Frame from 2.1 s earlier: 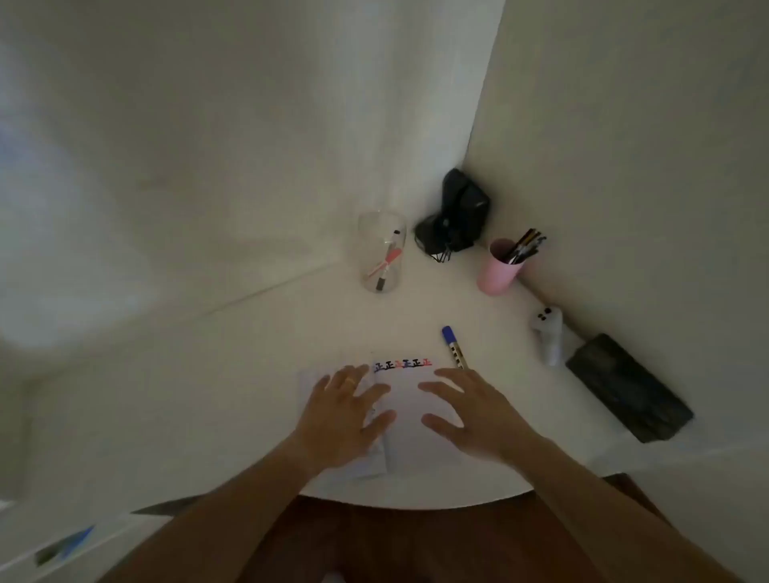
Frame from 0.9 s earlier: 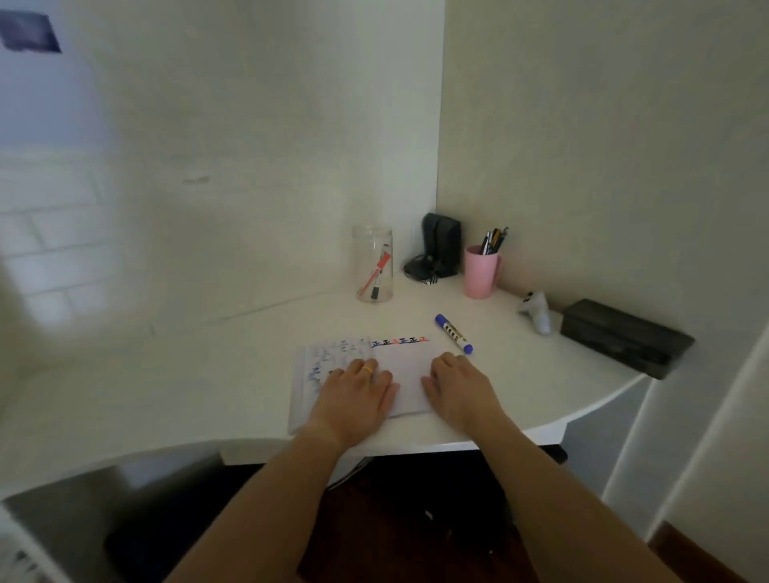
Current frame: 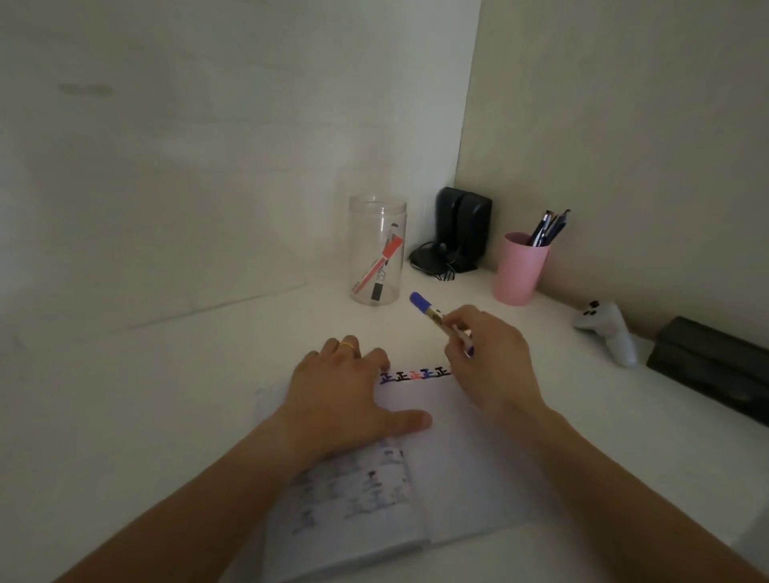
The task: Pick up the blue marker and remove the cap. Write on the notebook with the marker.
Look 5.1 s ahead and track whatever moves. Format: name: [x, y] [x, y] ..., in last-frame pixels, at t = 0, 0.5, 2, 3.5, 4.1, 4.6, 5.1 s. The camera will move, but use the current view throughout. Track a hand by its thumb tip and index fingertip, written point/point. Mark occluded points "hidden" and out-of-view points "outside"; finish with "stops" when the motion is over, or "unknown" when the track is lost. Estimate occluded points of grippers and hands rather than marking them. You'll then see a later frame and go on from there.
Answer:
blue marker with white barrel: [445, 326] [405, 308] [431, 309] [444, 357] stops
blue marker cap: [419, 302] [361, 317] [403, 337] [366, 350] stops
left hand: [432, 416]/[388, 366] [363, 322]/[356, 284] [396, 332]/[383, 352] [376, 391]/[372, 363] stops
right hand: [454, 336]/[445, 322] [417, 310]/[419, 292] [412, 299]/[398, 321] [407, 367]/[405, 370] [407, 372]/[406, 373] stops

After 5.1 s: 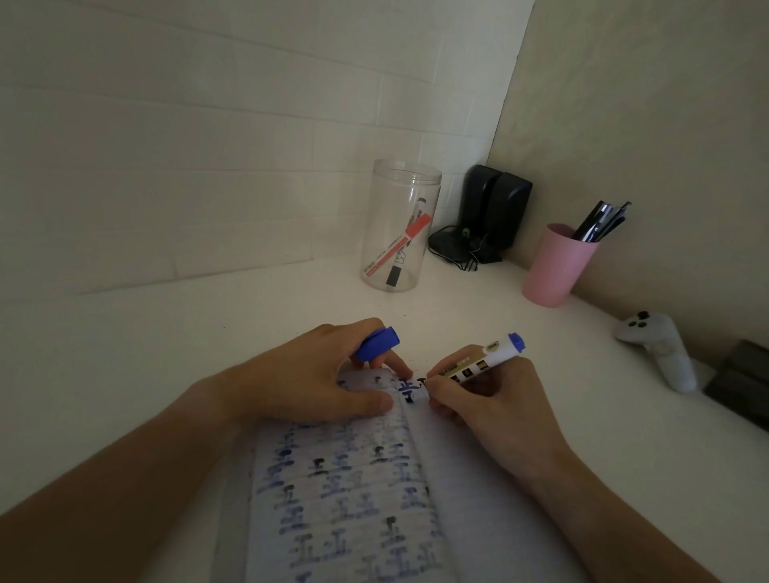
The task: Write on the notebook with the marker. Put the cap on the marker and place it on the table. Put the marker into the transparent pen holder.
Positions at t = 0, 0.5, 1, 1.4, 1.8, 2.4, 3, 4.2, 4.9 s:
blue marker with white barrel: [472, 367] [479, 363] [507, 282] [465, 308] [458, 325] [441, 331] [434, 334] [468, 326] [466, 339]
blue marker cap: [377, 344] [377, 344] [378, 346] [390, 325] [373, 317] [375, 318] [376, 324] [448, 308] [442, 318]
left hand: [397, 397]/[397, 362] [398, 398]/[399, 361] [399, 394]/[398, 361] [384, 324]/[395, 350] [373, 325]/[379, 314] [375, 327]/[386, 319] [386, 316]/[380, 347] [357, 320]/[354, 325] [378, 349]/[373, 329]
right hand: [431, 383]/[432, 382] [435, 384]/[439, 384] [460, 285]/[468, 274] [449, 302]/[450, 279] [446, 322]/[441, 313] [434, 330]/[426, 317] [439, 334]/[425, 320] [472, 328]/[476, 326] [501, 316]/[494, 329]

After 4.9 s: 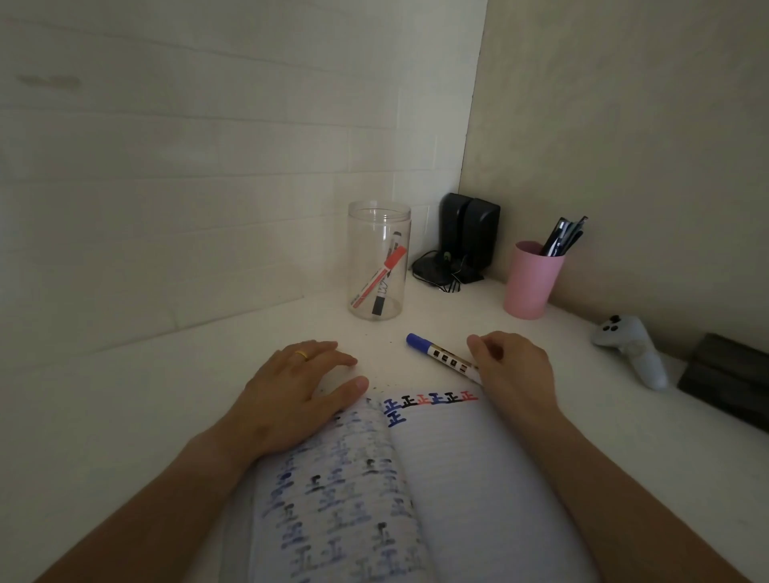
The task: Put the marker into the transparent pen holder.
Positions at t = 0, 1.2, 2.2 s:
blue marker with white barrel: [447, 358] [391, 173] [372, 282]
blue marker cap: [418, 343] [400, 139] [367, 258]
left hand: [360, 377]/[358, 358] [359, 382]/[353, 354] [356, 397]/[349, 364]
right hand: [475, 334]/[473, 346] [394, 167]/[406, 153] [431, 415]/[430, 411]

